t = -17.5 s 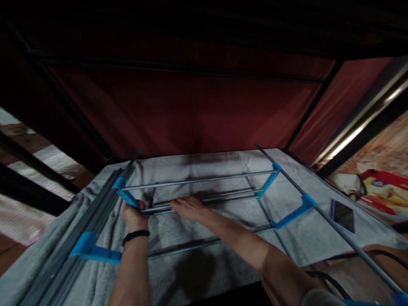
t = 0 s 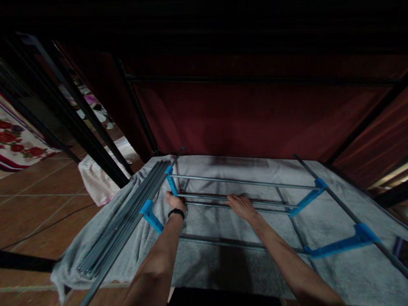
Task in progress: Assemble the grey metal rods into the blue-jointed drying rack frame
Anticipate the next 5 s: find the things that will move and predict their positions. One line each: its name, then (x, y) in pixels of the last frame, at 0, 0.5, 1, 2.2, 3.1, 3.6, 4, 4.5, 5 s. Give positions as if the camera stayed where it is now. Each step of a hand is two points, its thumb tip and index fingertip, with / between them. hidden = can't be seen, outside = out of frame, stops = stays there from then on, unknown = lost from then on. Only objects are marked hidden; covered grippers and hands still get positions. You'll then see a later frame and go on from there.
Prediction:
left hand: (168, 192)/(175, 193) (170, 192)/(177, 192) (175, 196)/(175, 197) (207, 197)/(204, 198) (208, 199)/(208, 199) (218, 200)/(216, 199) (218, 200)/(216, 199) stops
right hand: (228, 204)/(228, 203) (228, 202)/(229, 201) (226, 199)/(229, 200) (226, 200)/(229, 200) (237, 201)/(232, 196) (249, 203)/(247, 200) stops

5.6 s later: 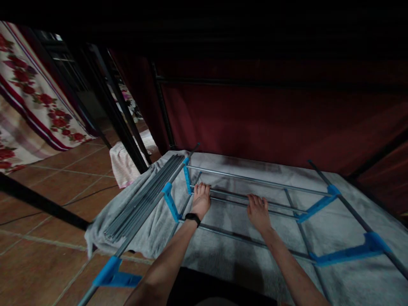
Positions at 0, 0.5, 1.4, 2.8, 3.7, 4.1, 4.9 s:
left hand: (208, 196)/(209, 186) (209, 197)/(209, 187) (208, 198)/(210, 187) (206, 188)/(204, 189) (215, 190)/(211, 193) (216, 188)/(212, 192) (212, 189)/(209, 191)
right hand: (252, 206)/(247, 197) (239, 201)/(237, 198) (241, 201)/(238, 201) (270, 204)/(270, 204) (261, 203)/(262, 205) (260, 204)/(262, 205) (250, 202)/(248, 201)

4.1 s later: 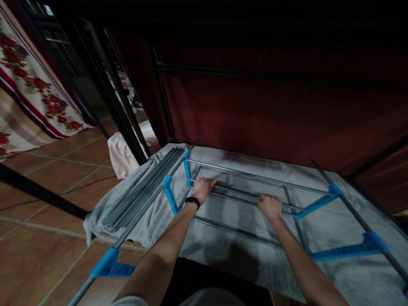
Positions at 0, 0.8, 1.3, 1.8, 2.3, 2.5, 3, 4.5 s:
left hand: (216, 182)/(211, 186) (212, 183)/(208, 185) (207, 178)/(202, 183) (207, 177)/(201, 183) (207, 177)/(201, 184) (207, 177)/(202, 184) (208, 178)/(203, 184) (220, 193)/(220, 187)
right hand: (259, 199)/(260, 201) (249, 197)/(247, 196) (247, 195)/(247, 195) (247, 195)/(247, 195) (247, 195)/(248, 196) (248, 195)/(248, 196) (249, 196)/(247, 196) (247, 198)/(246, 196)

